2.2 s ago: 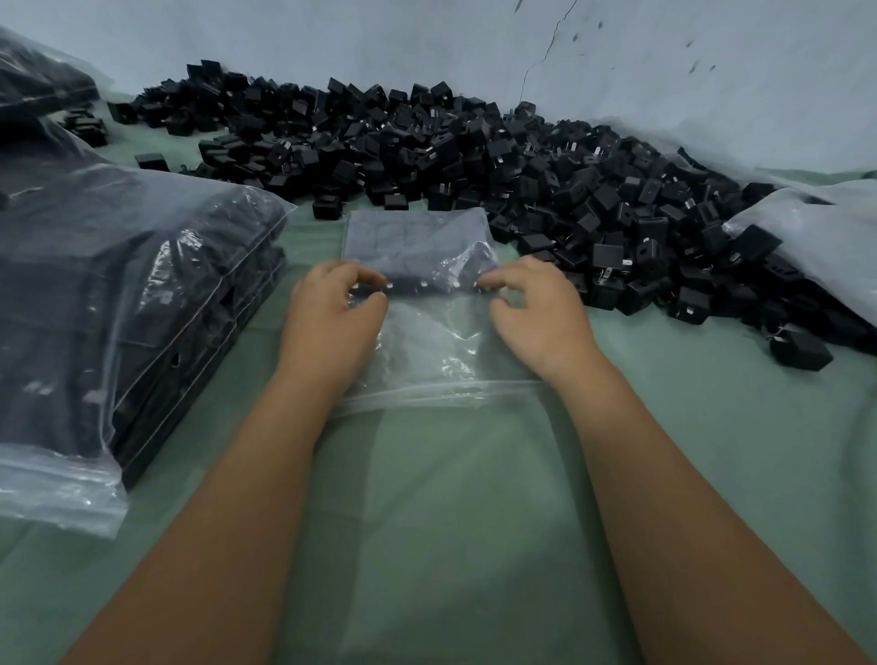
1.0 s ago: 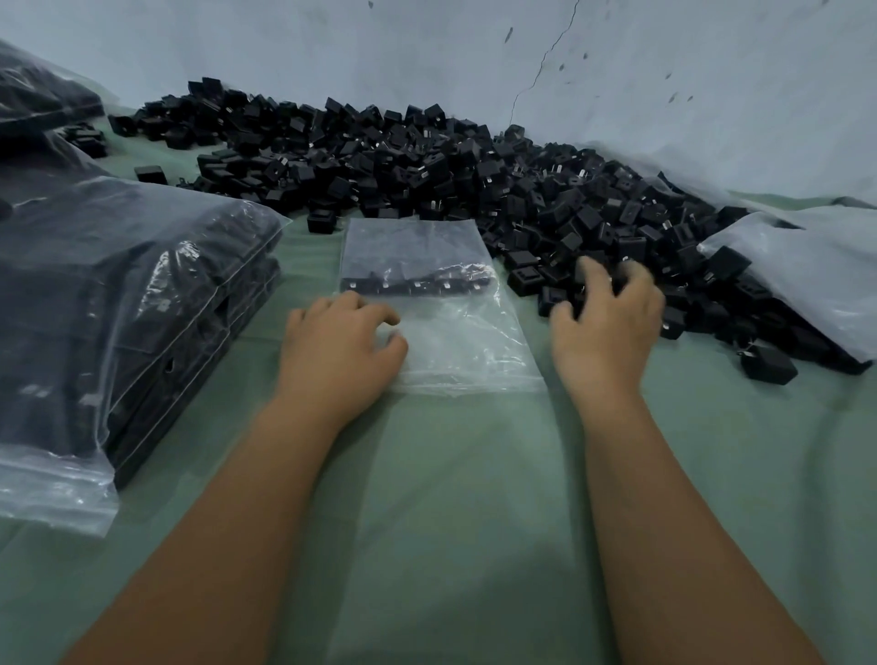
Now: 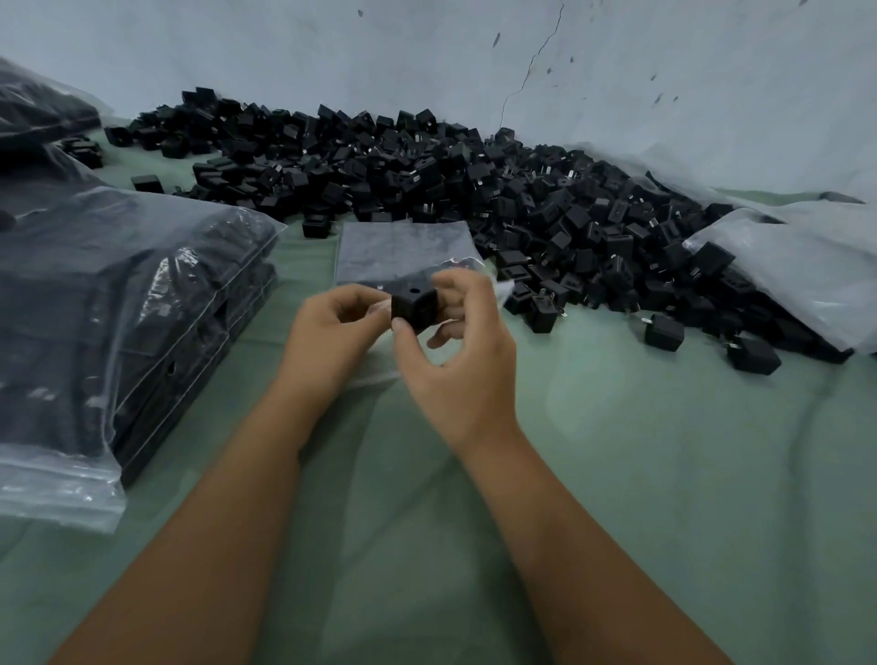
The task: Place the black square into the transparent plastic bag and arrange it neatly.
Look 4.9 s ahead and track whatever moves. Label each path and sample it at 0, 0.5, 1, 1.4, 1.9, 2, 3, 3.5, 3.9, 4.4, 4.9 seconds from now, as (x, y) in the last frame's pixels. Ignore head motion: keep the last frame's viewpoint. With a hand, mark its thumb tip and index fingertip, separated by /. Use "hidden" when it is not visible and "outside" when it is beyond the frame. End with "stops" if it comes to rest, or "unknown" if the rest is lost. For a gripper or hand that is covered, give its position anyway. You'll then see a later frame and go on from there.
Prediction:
black cube plug adapter: (414, 304) (413, 356) (408, 353) (370, 329) (347, 317) (346, 318) (351, 304) stops
black cube plug adapter: (541, 314) (541, 314) (541, 314) (541, 314) (541, 314) (541, 314) (523, 293) (416, 339) (405, 349) (391, 317) (376, 316)
left hand: (388, 314)/(398, 310) (415, 314)/(416, 302) (321, 301)/(335, 292) (331, 315)/(335, 296) (331, 309)/(330, 289) (333, 310)/(332, 289) (424, 359)/(424, 292) (383, 312)/(396, 310) (328, 258)/(353, 260) (352, 305)/(370, 282) (353, 296)/(375, 283)
right hand: (398, 320)/(430, 276) (410, 361)/(403, 335) (395, 365)/(398, 356) (382, 369)/(391, 376) (353, 339)/(332, 307) (352, 347)/(342, 331) (513, 286)/(518, 273) (421, 364)/(413, 312) (410, 350)/(402, 331) (395, 356)/(394, 349) (385, 341)/(385, 359)

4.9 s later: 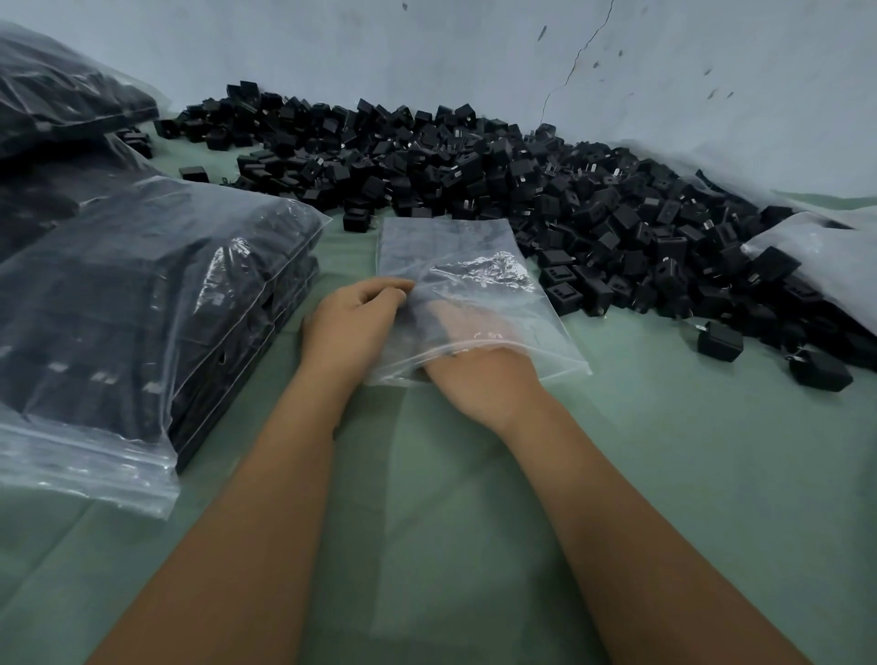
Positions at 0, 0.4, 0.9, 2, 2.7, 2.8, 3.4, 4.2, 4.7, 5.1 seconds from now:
black cube plug adapter: hidden hidden hidden hidden hidden hidden (577, 332) (433, 345) (450, 367) (449, 362)
black cube plug adapter: (819, 369) (819, 369) (830, 339) hidden hidden hidden hidden hidden hidden hidden
empty clear plastic bag: (828, 267) (828, 267) (828, 267) (865, 257) (748, 258) stops
left hand: (399, 291)/(421, 280) (409, 306)/(425, 290) (444, 303)/(460, 290) (702, 369)/(731, 356) (643, 380)/(664, 323) (622, 375)/(642, 323) (359, 293)/(386, 288) (420, 309)/(429, 316) (308, 236)/(373, 252) (342, 248)/(386, 252)
right hand: (429, 339)/(428, 357) (433, 349)/(441, 363) (801, 330)/(830, 304) (853, 278)/(820, 283) (667, 335)/(649, 288) (622, 336)/(596, 286) (564, 345)/(562, 313) (428, 351)/(429, 311) (476, 383)/(440, 361) (463, 374)/(429, 341)

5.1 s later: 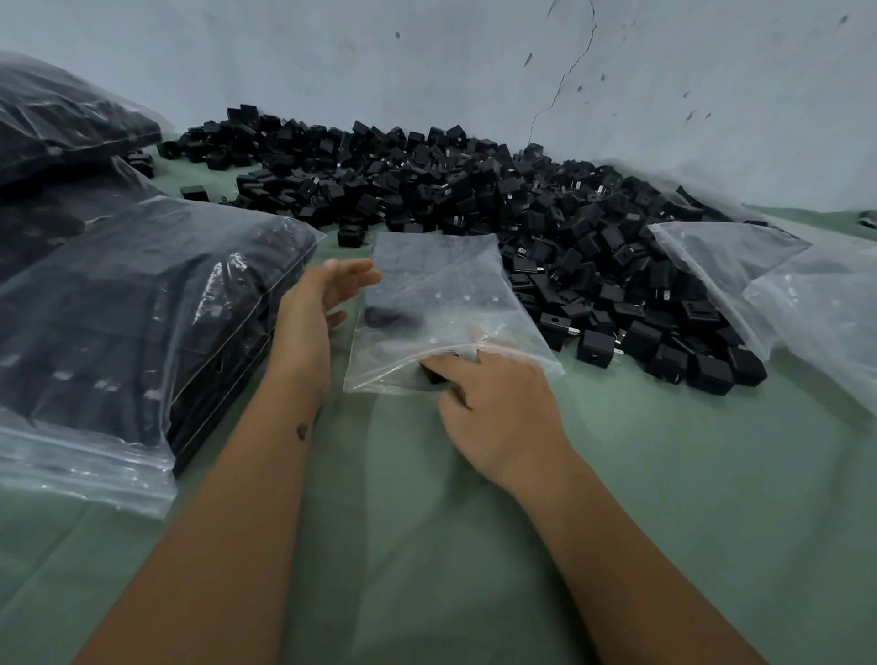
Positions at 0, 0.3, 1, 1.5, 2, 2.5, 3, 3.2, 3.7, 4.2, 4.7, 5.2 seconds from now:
black cube plug adapter: (436, 370) (440, 356) (425, 325) (434, 327) (440, 318) (440, 318) (440, 318) hidden hidden hidden hidden hidden
black cube plug adapter: (554, 330) (554, 330) (554, 330) (554, 330) (554, 330) (558, 344) (516, 313) (471, 333) (462, 356) (473, 347) (460, 336) hidden
left hand: (333, 263)/(376, 266) (359, 278)/(391, 273) (377, 288)/(402, 285) (414, 313)/(438, 300) (421, 346)/(439, 336) (443, 359)/(447, 346) (455, 367)/(456, 336) (438, 330)/(450, 333) (444, 326)/(457, 326) (443, 334)/(453, 326) (446, 336)/(451, 349) (448, 332)/(437, 347)
right hand: (450, 382)/(417, 350) (458, 376)/(426, 356) (439, 355)/(425, 362) (429, 360)/(428, 354) (567, 339)/(560, 279) (553, 349)/(559, 325) (510, 330)/(515, 282) (462, 349)/(473, 317) (471, 392)/(466, 367) (448, 366)/(461, 336) (444, 348)/(446, 355) (471, 332)/(471, 350)

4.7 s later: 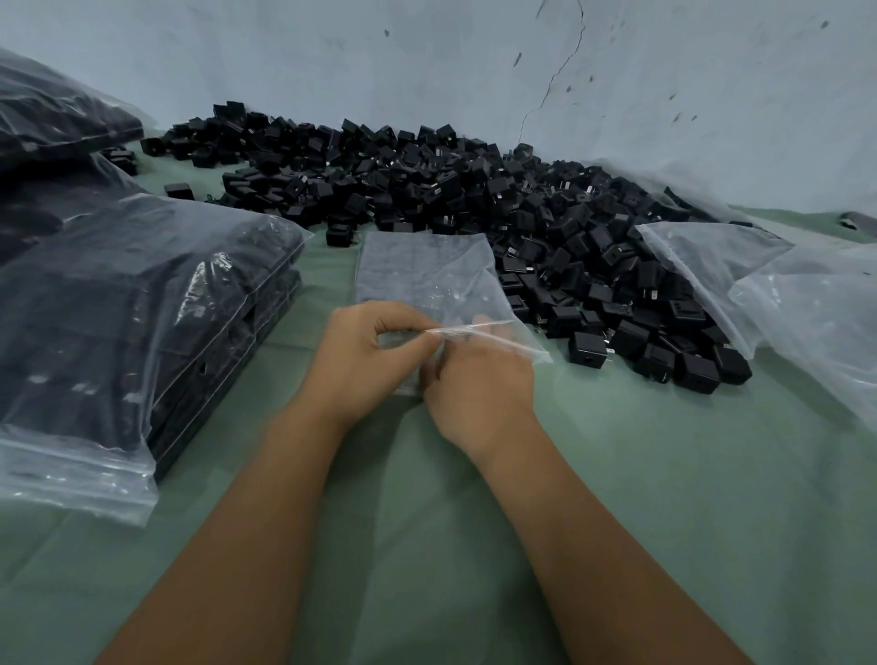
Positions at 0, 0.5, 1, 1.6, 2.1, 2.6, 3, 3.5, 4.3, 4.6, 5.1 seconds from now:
black cube plug adapter: (588, 350) (588, 350) (566, 336) (541, 320) (550, 324) (448, 355) (439, 375) (470, 371) (489, 335) (488, 321) (487, 316)
left hand: (434, 336)/(440, 349) (437, 333)/(426, 348) (463, 386)/(476, 319) (473, 380)/(499, 355) (473, 382)/(496, 356) (433, 363)/(461, 352) (435, 333)/(453, 330) (436, 364)/(458, 348) (459, 356)/(451, 359) (454, 346)/(459, 352) (463, 345)/(463, 351)
right hand: (433, 348)/(436, 355) (460, 332)/(460, 350) (552, 344)/(559, 305) (538, 330)/(531, 326) (541, 330)/(549, 300) (444, 372)/(448, 337) (433, 379)/(443, 353) (467, 371)/(491, 348) (498, 346)/(513, 327) (519, 337)/(514, 327) (513, 332)/(498, 325)

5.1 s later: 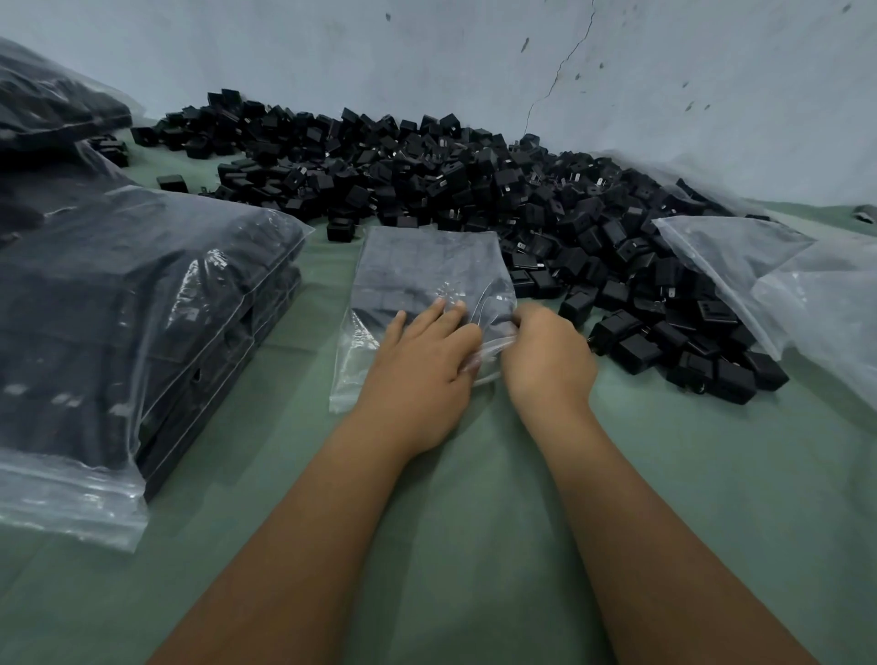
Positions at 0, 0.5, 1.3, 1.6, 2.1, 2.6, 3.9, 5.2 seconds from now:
black cube plug adapter: hidden hidden (616, 332) (616, 332) (587, 330) (556, 279) (378, 351) (373, 326)
left hand: (474, 348)/(474, 354) (473, 352)/(473, 358) (394, 329)/(397, 319) (410, 333)/(411, 313) (405, 333)/(405, 335) (441, 348)/(442, 347) (333, 317)/(345, 312) (378, 320)/(352, 305)
right hand: (526, 332)/(510, 325) (528, 337)/(522, 319) (470, 331)/(473, 317) (474, 332)/(474, 311) (589, 337)/(589, 296) (534, 293)/(569, 253) (398, 384)/(388, 349) (407, 363)/(422, 385)

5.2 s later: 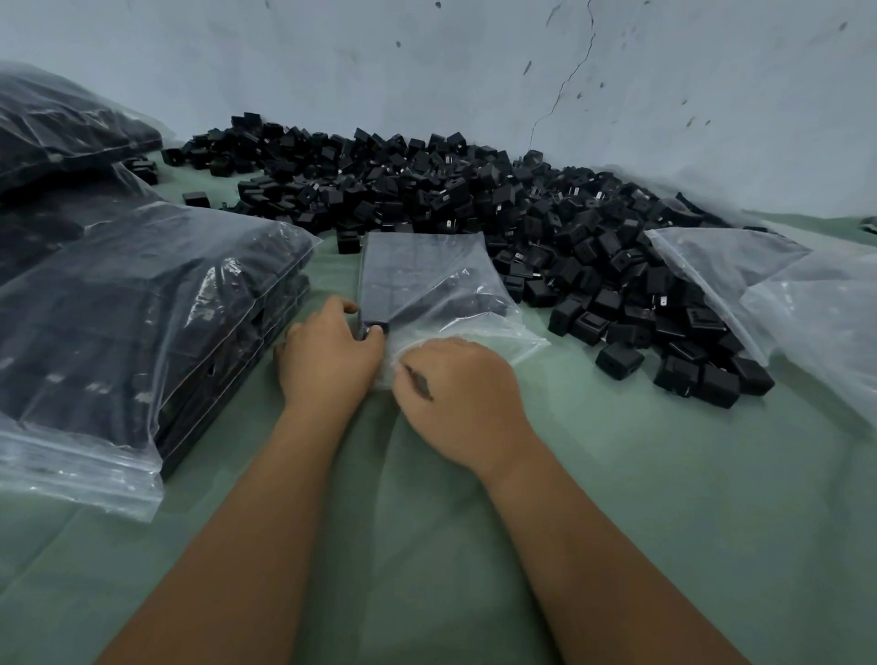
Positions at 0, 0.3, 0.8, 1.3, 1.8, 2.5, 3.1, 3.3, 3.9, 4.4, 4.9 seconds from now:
black cube plug adapter: hidden hidden (565, 337) (565, 333) (545, 291) (438, 357) (431, 355) (431, 351) (410, 359) (413, 360) (414, 340)
left hand: (378, 324)/(355, 310) (383, 317)/(370, 288) (407, 332)/(403, 299) (409, 345)/(403, 306) (449, 325)/(433, 286) (417, 311)/(421, 303) (409, 302)/(397, 267) (409, 303)/(411, 296) (341, 307)/(352, 287) (357, 319)/(372, 299) (408, 328)/(427, 319)
right hand: (401, 362)/(416, 383) (572, 308)/(575, 288) (548, 334)/(553, 312) (551, 335)/(575, 325) (527, 310)/(556, 279) (427, 354)/(449, 349) (435, 366)/(439, 362) (440, 360)/(440, 356) (420, 376)/(405, 347) (410, 375)/(406, 356) (403, 375)/(411, 383)

